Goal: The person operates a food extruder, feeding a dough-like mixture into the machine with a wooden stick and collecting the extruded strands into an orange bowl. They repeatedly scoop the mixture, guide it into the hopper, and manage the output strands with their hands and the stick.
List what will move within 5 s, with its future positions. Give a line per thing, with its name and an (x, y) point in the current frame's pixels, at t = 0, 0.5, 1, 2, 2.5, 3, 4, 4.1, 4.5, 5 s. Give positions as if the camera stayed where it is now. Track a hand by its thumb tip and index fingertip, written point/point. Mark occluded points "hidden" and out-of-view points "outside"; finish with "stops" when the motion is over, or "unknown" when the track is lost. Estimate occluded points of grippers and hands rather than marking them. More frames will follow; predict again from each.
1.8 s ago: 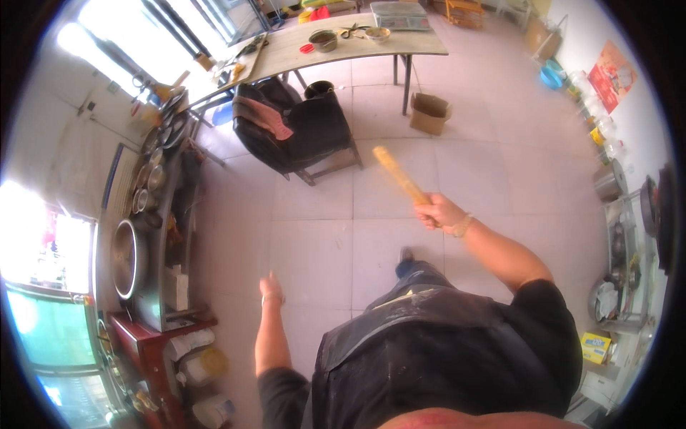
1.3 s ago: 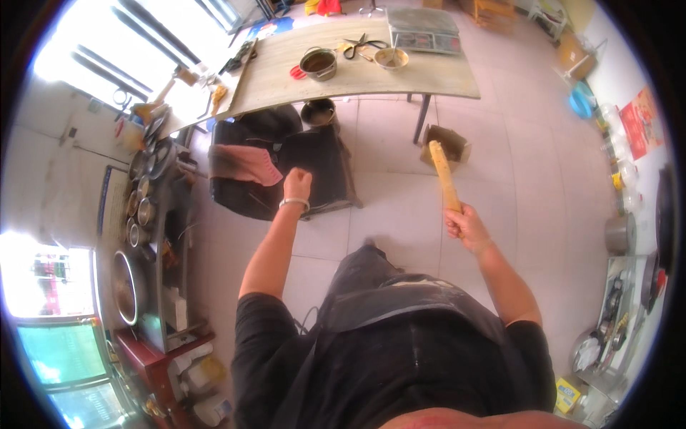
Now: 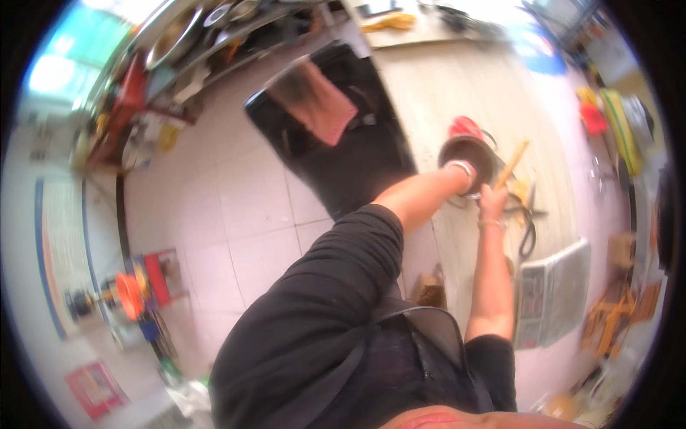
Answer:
wooden stick: (510, 168) (322, 185) (156, 267) (121, 303) (120, 289) (120, 281) (132, 248) (132, 248) (129, 254) (89, 295)
steel pot with two handles: (467, 164) (305, 217) (166, 296) (127, 321) (122, 307) (120, 293) (130, 262) (131, 262) (133, 265) hidden
left hand: (456, 188)/(456, 182) (319, 225)/(318, 195) (176, 296)/(177, 289) (130, 318)/(133, 316) (116, 297)/(117, 301) (138, 292)/(136, 286) (141, 301)/(140, 302) (141, 301)/(141, 303) (136, 302)/(138, 303) (129, 297)/(130, 298)
right hand: (479, 182)/(484, 184) (320, 225)/(323, 213) (171, 284)/(169, 278) (128, 313)/(128, 311) (125, 300)/(125, 296) (124, 292)/(125, 287) (135, 259)/(136, 255) (136, 259)/(136, 255) (132, 263)/(133, 261) (92, 294)/(90, 292)

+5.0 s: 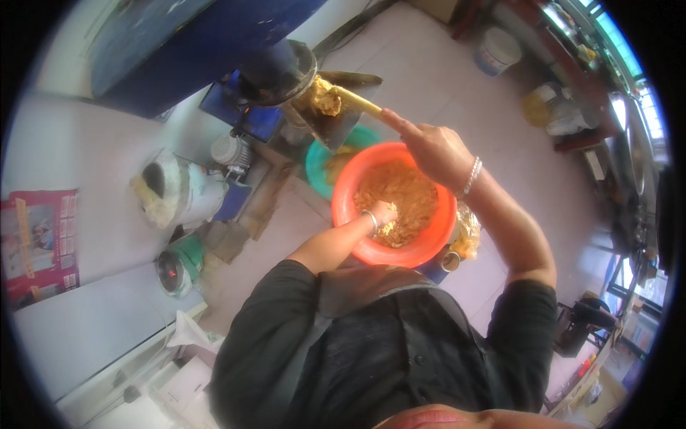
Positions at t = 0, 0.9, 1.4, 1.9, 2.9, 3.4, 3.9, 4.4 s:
wooden stick: (362, 104) (346, 112) (340, 104) (347, 101) (344, 111) (342, 115) (340, 112) (334, 112)
lump of yellow dough: (388, 218) (400, 207) (400, 218) (405, 204) (411, 208) (406, 201) (405, 195) (404, 202)
left hand: (396, 216)/(394, 218) (406, 209)/(402, 213) (412, 215)/(409, 218) (409, 205)/(404, 207) (416, 198)/(416, 200) (413, 199)/(414, 196) (411, 199)/(413, 196) (415, 199)/(412, 203)
right hand: (415, 143)/(394, 113) (372, 134)/(356, 105) (376, 138)/(352, 102) (387, 135)/(361, 102) (374, 138)/(350, 103) (384, 154)/(357, 116) (374, 143)/(352, 112) (367, 153)/(342, 109)

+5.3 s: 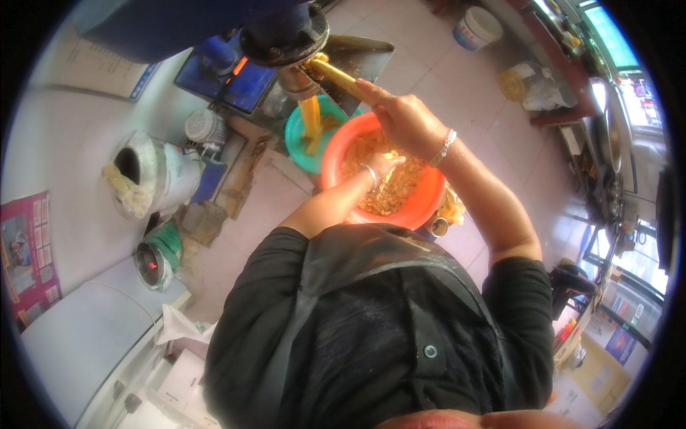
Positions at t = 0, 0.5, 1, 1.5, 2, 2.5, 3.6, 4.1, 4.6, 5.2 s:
wooden stick: (345, 82) (352, 75) (348, 76) (327, 60) (341, 86) (376, 80) (419, 58) (374, 67) (462, 116) (446, 168)
lump of yellow dough: (392, 162) (400, 169) (401, 164) (384, 175) (398, 175) (415, 176) (364, 60) (325, 64) (336, 67) (336, 67)
bunch of yellow dough strips: hidden hidden hidden hidden hidden hidden hidden hidden (383, 156) (364, 171)
left hand: (401, 158)/(399, 160) (407, 163)/(410, 162) (405, 170)/(407, 166) (395, 158)/(398, 153) (399, 159)/(403, 159) (410, 165)/(409, 166) (379, 72)/(354, 47) (388, 101)/(354, 70) (373, 165)/(366, 161) (369, 165)/(362, 167)
right hand: (376, 110)/(360, 82) (377, 99)/(362, 72) (377, 99)/(362, 73) (347, 100)/(351, 97) (382, 121)/(356, 94) (417, 114)/(392, 82) (447, 85)/(432, 56) (410, 98)/(384, 66) (474, 142)/(470, 119) (458, 188)/(455, 173)

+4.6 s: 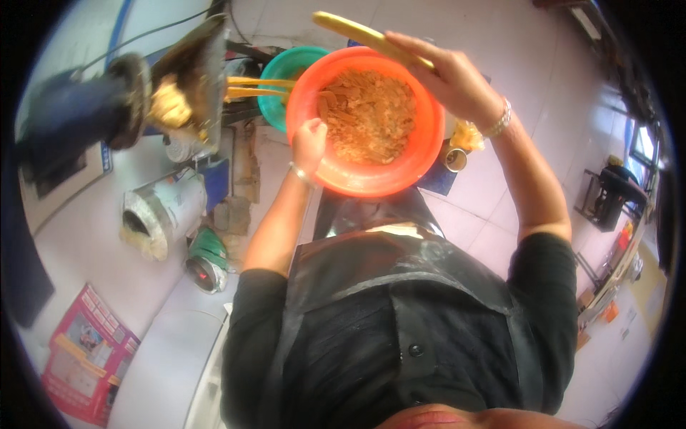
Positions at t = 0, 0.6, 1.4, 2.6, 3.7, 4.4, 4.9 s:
wooden stick: (370, 38) (416, 95) (404, 72) (329, 26) (415, 109) stops
bunch of yellow dough strips: (334, 109) (341, 120) (270, 99) (187, 89) (192, 107) stops
left hand: (324, 126)/(318, 123) (343, 111)/(339, 115) (299, 107)/(302, 88) (278, 102)/(236, 83) (369, 121)/(362, 127) (371, 124)/(372, 125) (351, 106)/(360, 114)
right hand: (408, 65)/(385, 35) (438, 116)/(429, 97) (433, 100)/(420, 75) (377, 46)/(331, 15) (426, 134)/(428, 125) stops

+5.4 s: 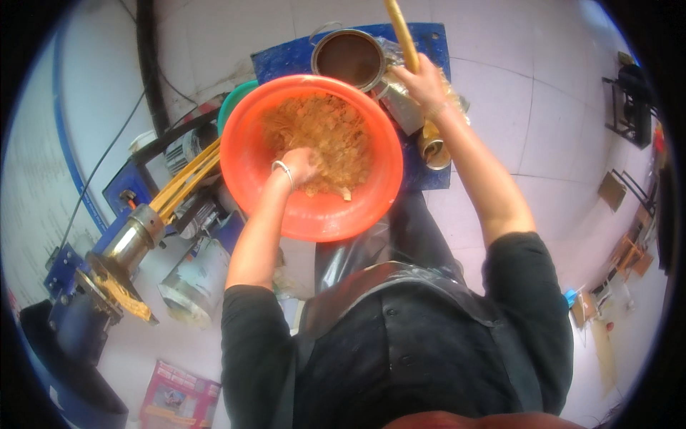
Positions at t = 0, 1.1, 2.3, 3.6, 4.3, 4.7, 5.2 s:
wooden stick: (403, 34) (392, 22) (405, 14) (123, 284) (125, 277) (106, 267) (126, 273)
steel pot with two handles: (348, 61) (372, 91) (366, 39) hidden hidden hidden hidden
left hand: (315, 160)/(311, 160) (387, 79)/(387, 86) (328, 159)/(318, 149) (311, 164)/(310, 155) (306, 157)/(309, 149) (295, 162)/(295, 152) (311, 151)/(304, 139)
right hand: (390, 68)/(402, 66) (411, 74)/(413, 56) (396, 40)/(399, 34) (153, 283)/(125, 280) (156, 273)/(124, 274) (141, 270)/(108, 263) (154, 275)/(125, 267)

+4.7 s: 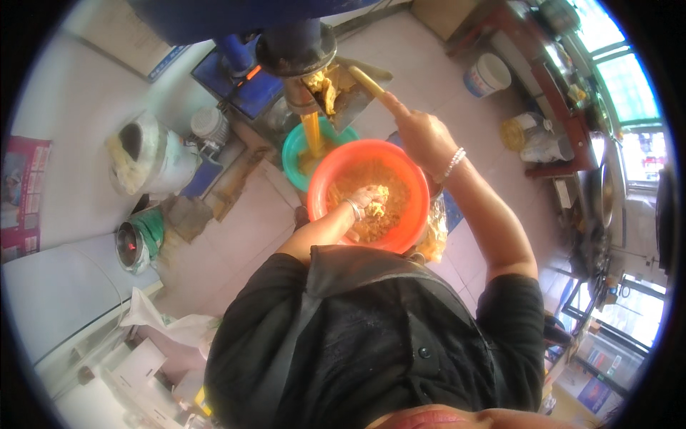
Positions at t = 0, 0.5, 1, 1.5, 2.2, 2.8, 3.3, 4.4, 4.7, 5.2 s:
wooden stick: (373, 88) (348, 99) (346, 96) (360, 97) (345, 102) (366, 97) (391, 86) (351, 82) (363, 85) (350, 84)
bunch of yellow dough strips: (323, 89) (322, 86) (324, 88) (326, 91) (328, 82) (329, 75) hidden hidden hidden hidden
lump of yellow dough: (377, 201) (374, 200) (375, 209) (375, 206) (377, 199) (390, 196) (374, 134) (317, 85) stops
left hand: (380, 194)/(382, 190) (382, 198)/(381, 191) (388, 198)/(385, 201) (389, 195)/(386, 200) (383, 193)/(386, 191) (388, 190)/(394, 185) (369, 143)/(365, 123) (367, 117)/(343, 87) (366, 119)/(340, 86) (368, 115)/(348, 86)
right hand: (400, 131)/(383, 94) (372, 133)/(354, 98) (377, 137)/(357, 100) (390, 137)/(374, 102) (378, 132)/(365, 106) (391, 127)/(378, 102) (418, 117)/(406, 91) (383, 116)/(359, 85) (394, 115)/(372, 83) (372, 112)/(355, 86)

